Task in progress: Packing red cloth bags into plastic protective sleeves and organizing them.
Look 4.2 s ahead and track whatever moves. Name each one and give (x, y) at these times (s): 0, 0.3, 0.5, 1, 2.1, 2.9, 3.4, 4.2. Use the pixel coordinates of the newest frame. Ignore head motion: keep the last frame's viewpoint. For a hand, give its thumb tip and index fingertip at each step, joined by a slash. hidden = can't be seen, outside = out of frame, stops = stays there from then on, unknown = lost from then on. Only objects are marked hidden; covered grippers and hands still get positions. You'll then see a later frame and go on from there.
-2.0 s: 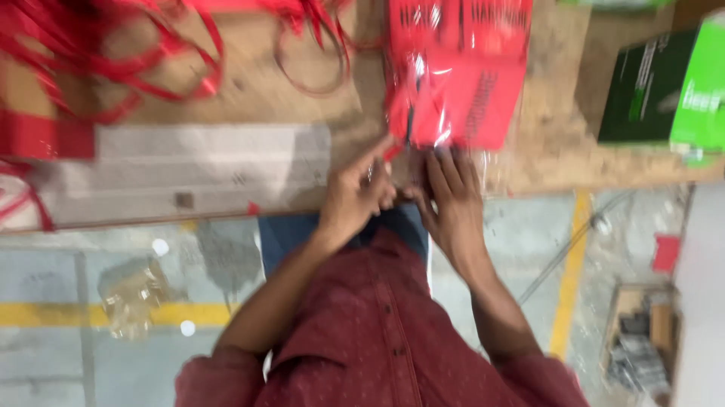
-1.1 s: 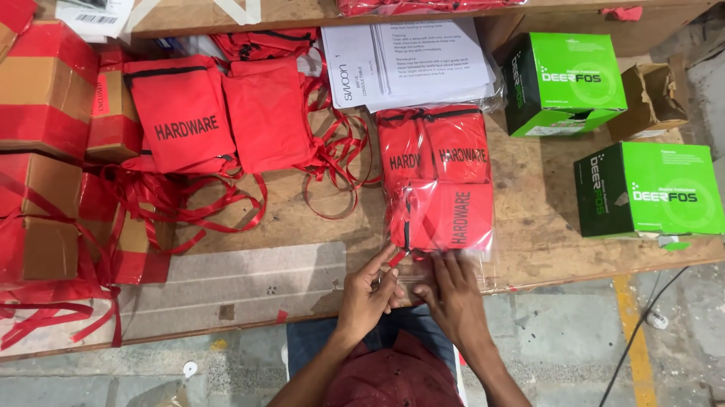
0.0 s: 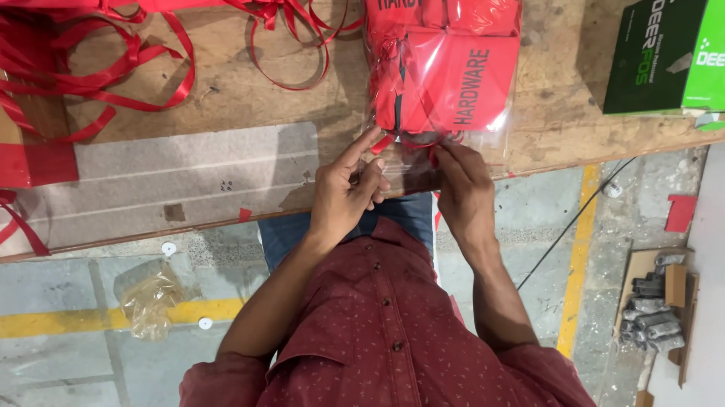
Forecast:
plastic sleeve of red cloth bags: (444, 45) (435, 57) (437, 56) (439, 59) (444, 60) (443, 68) (455, 75) (435, 40)
left hand: (381, 162)/(377, 125) (381, 164)/(372, 123) (381, 167)/(372, 124) (383, 170)/(376, 126) (356, 192)/(351, 117) (372, 163)/(336, 109) (377, 169)/(354, 118) (362, 144)/(367, 136)
right hand: (450, 177)/(437, 146) (443, 159)/(445, 142) (424, 150)/(422, 136) (449, 172)/(439, 147) (374, 176)/(374, 163) (405, 238)/(412, 226) (494, 288)/(487, 279) (496, 148)/(493, 128)

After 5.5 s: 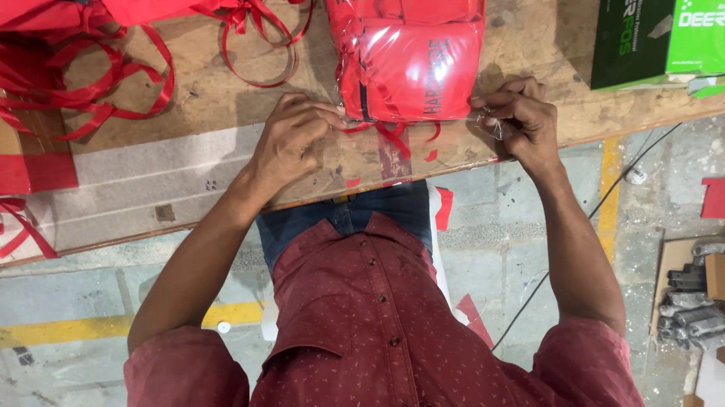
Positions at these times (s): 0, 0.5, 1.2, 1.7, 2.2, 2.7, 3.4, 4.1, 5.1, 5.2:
left hand: (312, 136)/(320, 136) (331, 149)/(339, 139) (333, 151)/(325, 155) (334, 154)/(327, 154) (333, 151)/(329, 153) (331, 151)/(327, 149) (333, 149)/(325, 148) (333, 146)/(322, 149) (332, 115)/(322, 116) (332, 108)/(321, 110)
right hand: (484, 123)/(489, 119) (494, 133)/(491, 127) (389, 143)/(398, 139) (397, 134)/(407, 135) (432, 119)/(437, 110) (456, 133)/(444, 116) (451, 147)/(441, 133) (500, 146)/(473, 127) (477, 96)/(470, 99) (479, 83)/(474, 98)

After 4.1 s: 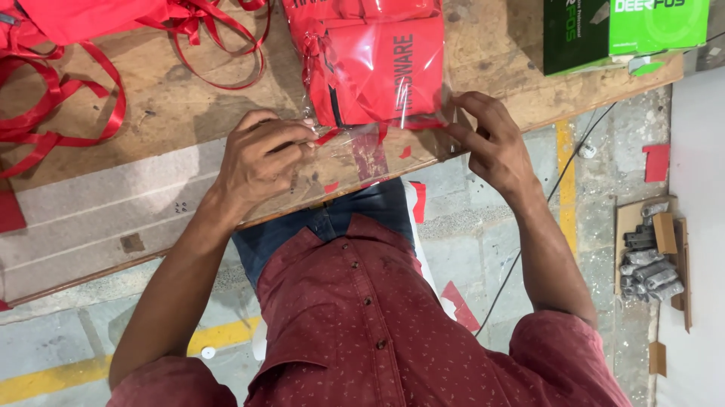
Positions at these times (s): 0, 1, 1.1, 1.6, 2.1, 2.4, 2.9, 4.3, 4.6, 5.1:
plastic sleeve of red cloth bags: (372, 51) (372, 38) (371, 38) (370, 39) (369, 39) (372, 36) (368, 23) (370, 9) (365, 13) (371, 16)
left hand: (310, 153)/(300, 156) (308, 120)/(297, 122) (307, 113)/(296, 115) (305, 94)/(288, 108) (298, 85)/(288, 100) (301, 77)/(293, 90) (296, 72)/(293, 69) (319, 67)/(303, 71) (351, 70)/(303, 75) (329, 71)/(306, 74)
right hand: (475, 143)/(449, 126) (452, 96)/(444, 98) (453, 82)/(448, 97) (459, 59)/(452, 93) (449, 56)/(446, 88) (448, 54)/(448, 67) (445, 50)/(447, 59) (431, 52)/(448, 46) (364, 63)/(446, 35) (423, 41)/(443, 36)

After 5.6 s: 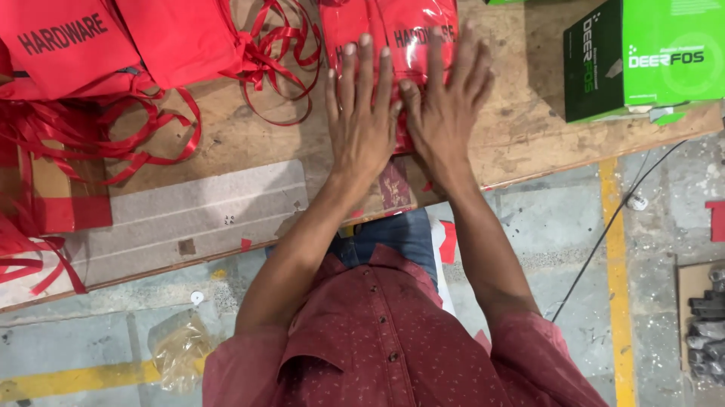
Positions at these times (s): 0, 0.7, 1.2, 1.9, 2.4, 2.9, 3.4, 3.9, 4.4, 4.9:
plastic sleeve of red cloth bags: (393, 62) (395, 70) (400, 56) (405, 56) (402, 60) (417, 65) (413, 67) (405, 112) (412, 103) (405, 84)
left hand: (395, 102)/(374, 56) (400, 99)/(391, 59) (388, 99)/(383, 58) (383, 109)/(375, 68) (385, 111)/(377, 69) (385, 109)/(349, 89) (379, 101)/(346, 91) (422, 138)/(403, 95) (413, 134)/(375, 84) (388, 109)/(331, 83)
right hand: (413, 78)/(446, 39) (410, 77)/(426, 40) (432, 70)/(453, 32) (469, 103)/(471, 95) (479, 96)/(472, 105) (485, 94)/(476, 99) (483, 103)/(482, 105) (436, 125)/(478, 86) (462, 109)/(490, 76) (452, 99)/(487, 82)

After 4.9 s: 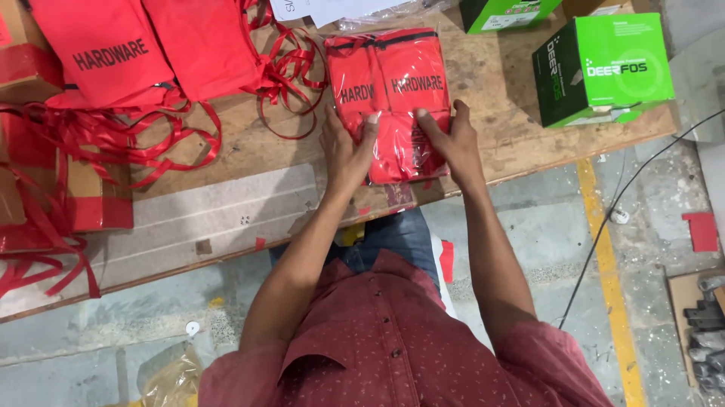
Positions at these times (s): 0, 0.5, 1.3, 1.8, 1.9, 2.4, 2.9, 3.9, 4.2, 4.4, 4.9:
plastic sleeve of red cloth bags: (389, 104) (384, 148) (500, 67) hidden outside outside outside stops
left hand: (375, 120)/(326, 102) (368, 139)/(366, 127) (456, 95)/(444, 47) (415, 115)/(401, 72) (415, 117)/(403, 73) (419, 116)/(405, 67) (416, 111)/(402, 71) (399, 109)/(388, 88) (314, 181)/(306, 165) (208, 248)/(202, 244) (137, 265)/(122, 270)
right hand: (428, 111)/(455, 102) (432, 149)/(427, 132) (528, 129)/(506, 99) outside outside outside outside (370, 84)/(368, 68) (391, 130)/(391, 118) (382, 135)/(382, 125) (381, 124)/(378, 105)

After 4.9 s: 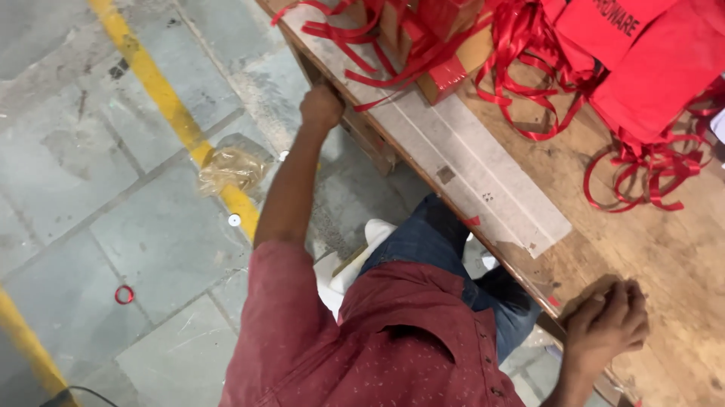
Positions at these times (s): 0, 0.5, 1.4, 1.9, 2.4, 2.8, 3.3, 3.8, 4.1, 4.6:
wooden drawer: (346, 113) (323, 109) (335, 111) stops
empty clear plastic sleeve: hidden (319, 90) (328, 91) (325, 101) (319, 103) (314, 104) (271, 134) (343, 176) (514, 234) (553, 257)
left hand: (339, 93)/(328, 79) (300, 138)/(297, 140) (299, 99)/(306, 84) (301, 85)/(307, 66) unknown
right hand: (599, 302)/(616, 292) (612, 311)/(627, 300) (604, 314)/(624, 306) (596, 333)/(627, 327) (598, 341)/(628, 335) (586, 323)/(605, 313) (586, 332)/(601, 321) (586, 317)/(623, 313) (519, 302)/(617, 287) (609, 316)/(604, 303)

